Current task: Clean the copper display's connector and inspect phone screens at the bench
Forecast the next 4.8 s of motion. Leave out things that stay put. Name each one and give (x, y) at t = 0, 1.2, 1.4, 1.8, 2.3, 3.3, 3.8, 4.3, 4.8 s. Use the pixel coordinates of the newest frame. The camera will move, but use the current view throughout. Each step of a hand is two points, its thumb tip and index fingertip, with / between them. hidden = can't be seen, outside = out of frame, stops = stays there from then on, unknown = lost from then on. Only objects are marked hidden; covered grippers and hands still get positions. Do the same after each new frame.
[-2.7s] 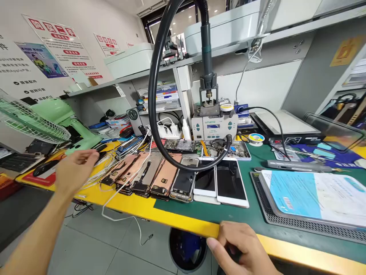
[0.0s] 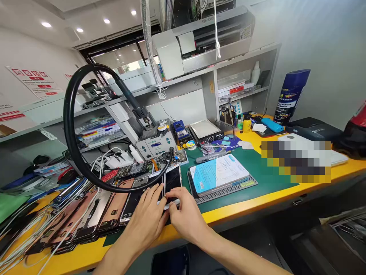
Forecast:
left hand: (164, 209)/(168, 196) (171, 207)/(176, 202) (165, 212)/(166, 198) (149, 226)/(152, 209) (141, 232)/(152, 206) (147, 220)/(152, 205) (147, 219)/(150, 205) (144, 226)/(148, 209) (119, 250)/(121, 240)
right hand: (174, 205)/(166, 196) (177, 228)/(173, 212) (182, 240)/(173, 223) (158, 219)/(158, 188) (155, 221)/(160, 196) (148, 249)/(163, 208) (155, 237)/(169, 203) (159, 234)/(168, 205) (158, 239)/(156, 223)

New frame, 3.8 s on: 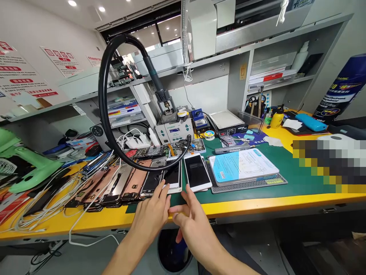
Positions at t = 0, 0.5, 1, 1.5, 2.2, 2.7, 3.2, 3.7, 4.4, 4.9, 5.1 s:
black phone screen with copper back: (134, 183) (134, 183) (134, 183) (134, 183) (134, 183) (134, 183) (134, 183) (140, 174) (132, 184) (127, 200) (120, 208)
left hand: (165, 198)/(167, 186) (162, 204)/(166, 189) (142, 219)/(144, 211) (152, 216)/(157, 206) (168, 213)/(167, 204) (168, 206)/(168, 190) (164, 200)/(166, 190) (154, 176)/(155, 182) (131, 185)/(131, 189) (121, 210)/(121, 211) (126, 223)/(120, 224)
right hand: (176, 215)/(187, 187) (181, 213)/(186, 189) (180, 217)/(176, 202) (185, 212)/(174, 200) (185, 206)/(181, 189) (187, 211)/(181, 198) (189, 223)/(180, 205) (186, 235)/(180, 235) (149, 218)/(149, 214) (117, 227)/(113, 231) (120, 250)/(117, 247)

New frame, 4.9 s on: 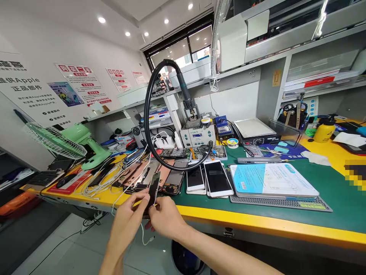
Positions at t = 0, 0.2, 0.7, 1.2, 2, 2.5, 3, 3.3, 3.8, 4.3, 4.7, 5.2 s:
black phone screen with copper back: (154, 189) (148, 194) (190, 224) (235, 239) (236, 211) (224, 183) (211, 179) (214, 183) (214, 187) (225, 206) (236, 222) (241, 226)
left hand: (151, 195)/(150, 196) (154, 205)/(149, 206) (172, 215)/(198, 207) (207, 228)/(243, 231) (218, 188)/(242, 192) (209, 175)/(228, 170) (196, 173)/(213, 161) (200, 183)/(220, 168) (196, 183)/(217, 168) unknown
right hand: (147, 207)/(143, 210) (149, 225)/(146, 223) (215, 208)/(213, 188) (238, 204)/(233, 195) (233, 170)/(226, 156) (233, 221)/(216, 193) (252, 236)/(249, 225) (216, 220)/(229, 206) (251, 193)/(243, 216) (208, 225)/(217, 171) (200, 191)/(209, 153) (225, 155)/(227, 135)

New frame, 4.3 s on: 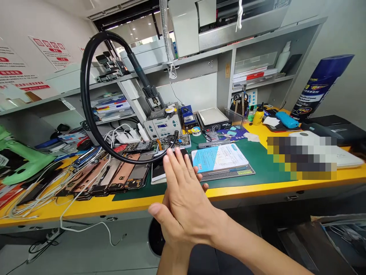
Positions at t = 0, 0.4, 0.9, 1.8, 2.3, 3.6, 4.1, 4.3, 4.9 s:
black phone screen with copper back: (177, 188) (185, 200) (187, 202) (193, 212) (187, 213) (192, 219) (187, 211) (187, 214) (186, 215)
right hand: (150, 210)/(165, 158) (147, 180)/(158, 141) (173, 142)/(177, 122) (162, 158)/(163, 145) (178, 168)/(176, 155) (180, 181)/(184, 181) (181, 197)/(179, 171) (176, 205)/(178, 177) (172, 183)/(177, 170)

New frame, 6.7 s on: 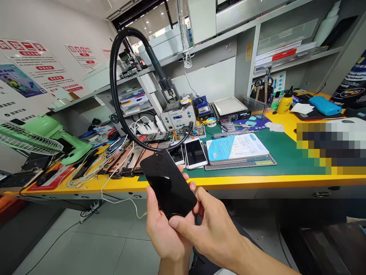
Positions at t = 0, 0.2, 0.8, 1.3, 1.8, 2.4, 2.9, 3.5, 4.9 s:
black phone screen with copper back: (169, 185) (170, 187) (169, 186) (170, 187) (178, 175) (211, 105) (214, 109) (215, 112) (217, 114)
left hand: (153, 188)/(171, 169) (154, 187)/(174, 169) (154, 184)/(168, 166) (152, 192)/(175, 171) (157, 171)/(175, 153) (195, 101)/(218, 96) (203, 110)/(216, 105) (205, 113)/(219, 109) (210, 115)/(223, 109)
right hand: (176, 221)/(189, 209) (180, 215)/(190, 215) (190, 196)/(194, 213) (173, 215)/(182, 215) (196, 167)/(205, 201) (223, 123)/(230, 137) (227, 122)/(234, 138) (227, 124)/(237, 142) (226, 116)/(237, 142)

